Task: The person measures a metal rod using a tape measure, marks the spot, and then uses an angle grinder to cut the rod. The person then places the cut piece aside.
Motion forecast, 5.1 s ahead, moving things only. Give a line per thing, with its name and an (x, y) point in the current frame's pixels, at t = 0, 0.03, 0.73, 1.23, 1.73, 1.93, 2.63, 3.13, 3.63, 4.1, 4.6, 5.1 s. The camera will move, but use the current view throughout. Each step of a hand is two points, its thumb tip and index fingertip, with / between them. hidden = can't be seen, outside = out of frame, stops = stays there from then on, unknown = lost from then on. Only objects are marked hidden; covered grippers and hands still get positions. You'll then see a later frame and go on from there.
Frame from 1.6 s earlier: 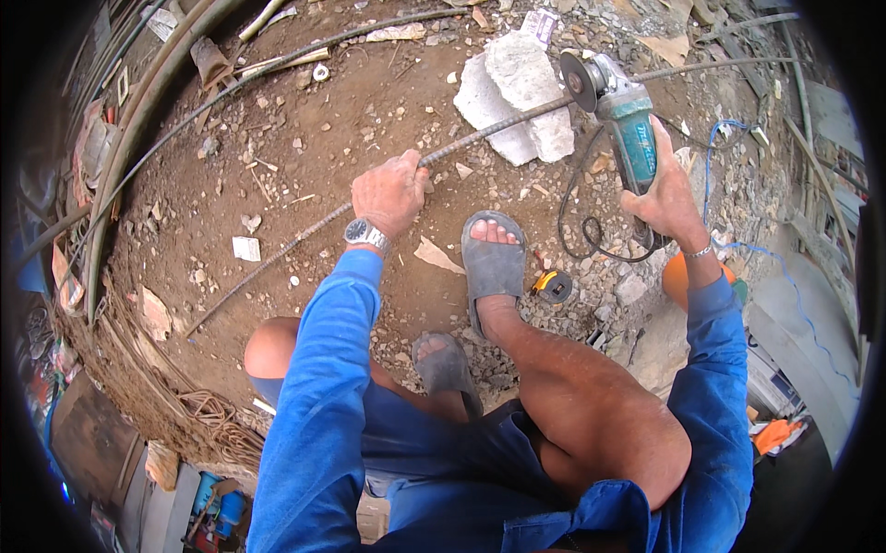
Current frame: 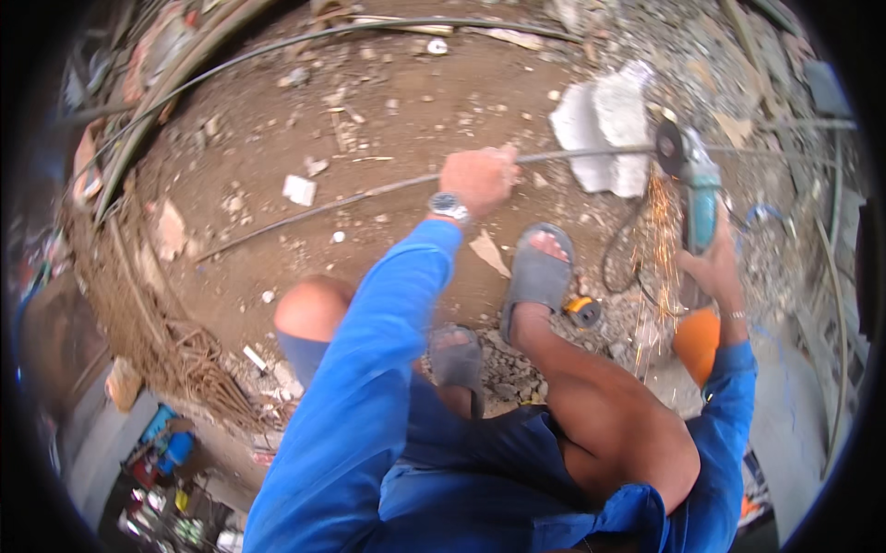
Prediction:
long ribbed steel rod: (554, 156) (548, 157) (565, 153) (573, 156) stops

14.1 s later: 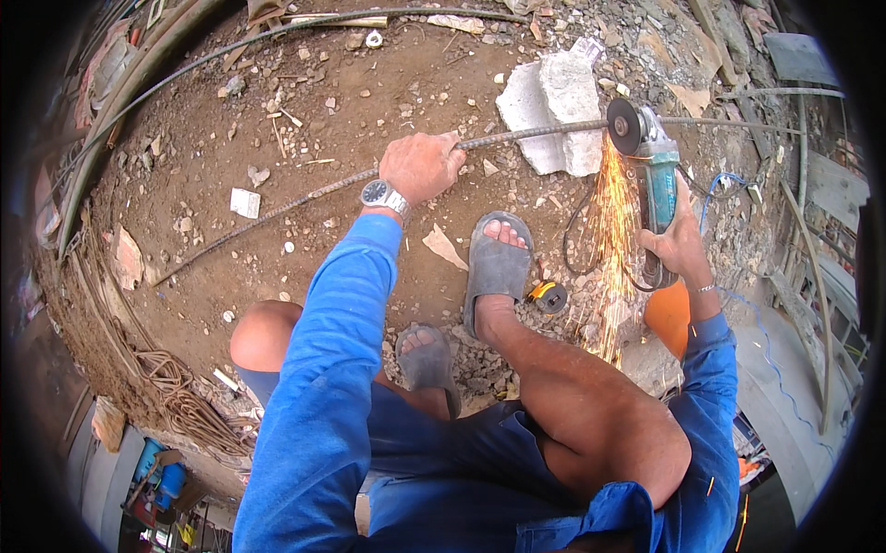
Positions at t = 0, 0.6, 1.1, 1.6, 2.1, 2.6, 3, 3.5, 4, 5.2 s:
long ribbed steel rod: (519, 134) (520, 134) (519, 132) (519, 135) (519, 135) (519, 135) (521, 135) (521, 136) (520, 136) (546, 124)
teal angle grinder: (659, 180) (659, 183) (658, 182) (658, 179) (658, 180) (657, 180) (659, 177) (658, 177) (657, 177) (667, 259)
left hand: (459, 153)/(450, 149) (459, 151)/(449, 151) (458, 151)/(447, 152) (461, 155)/(449, 151) (462, 156)/(452, 146) (462, 155)/(451, 147) (461, 156)/(449, 150) (462, 156)/(450, 149) (462, 156)/(447, 151) (436, 157)/(422, 154)
right hand: (646, 230)/(676, 167) (649, 233)/(678, 169) (648, 232)/(677, 170) (647, 227)/(676, 164) (646, 228)/(676, 166) (645, 226)/(673, 164) (646, 224)/(674, 164) (644, 227)/(673, 164) (644, 226)/(673, 166) (656, 268)/(619, 255)

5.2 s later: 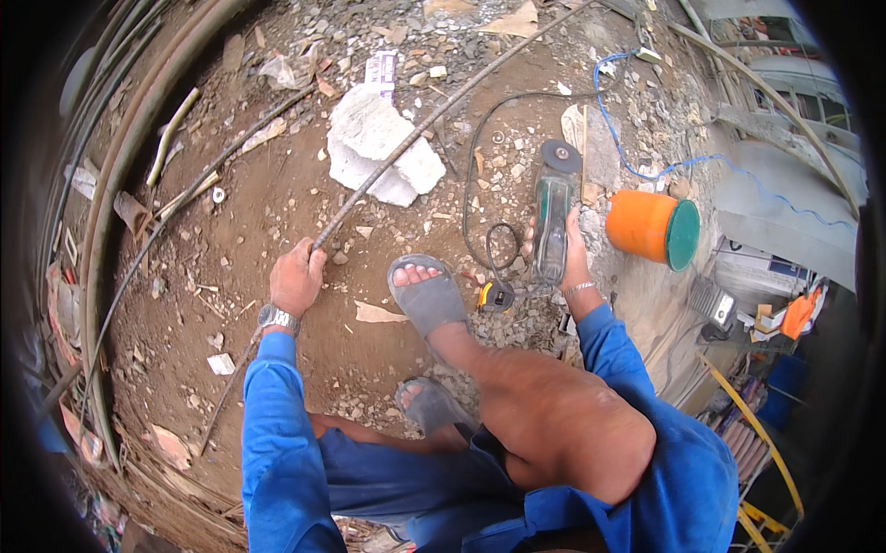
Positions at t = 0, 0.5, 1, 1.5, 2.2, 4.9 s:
long ribbed steel rod: (392, 156) (395, 155) (372, 172) (368, 177) (346, 203) hidden
teal angle grinder: (552, 210) (580, 156) (569, 195) stops
left hand: (322, 251)/(312, 254) (319, 251)/(310, 253) (319, 251)/(305, 252) (319, 245)/(307, 250) (229, 381)/(221, 396) unknown
right hand: (580, 206)/(536, 219) (598, 157)/(562, 157) (575, 242)/(573, 238) (534, 124)/(534, 116) (554, 17)/(544, 18) unknown

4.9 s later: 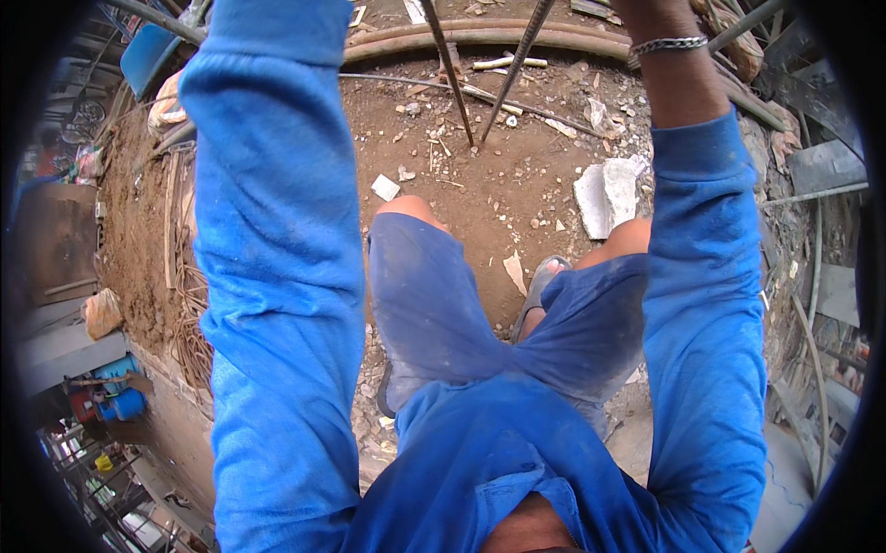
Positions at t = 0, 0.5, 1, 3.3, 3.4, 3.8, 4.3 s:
yellow and black tape measure: (583, 332) (583, 332) (583, 332) (583, 332) (579, 328) (589, 366) (604, 430)
ribbed steel rod piece: (516, 62) (483, 60) outside hidden hidden hidden hidden

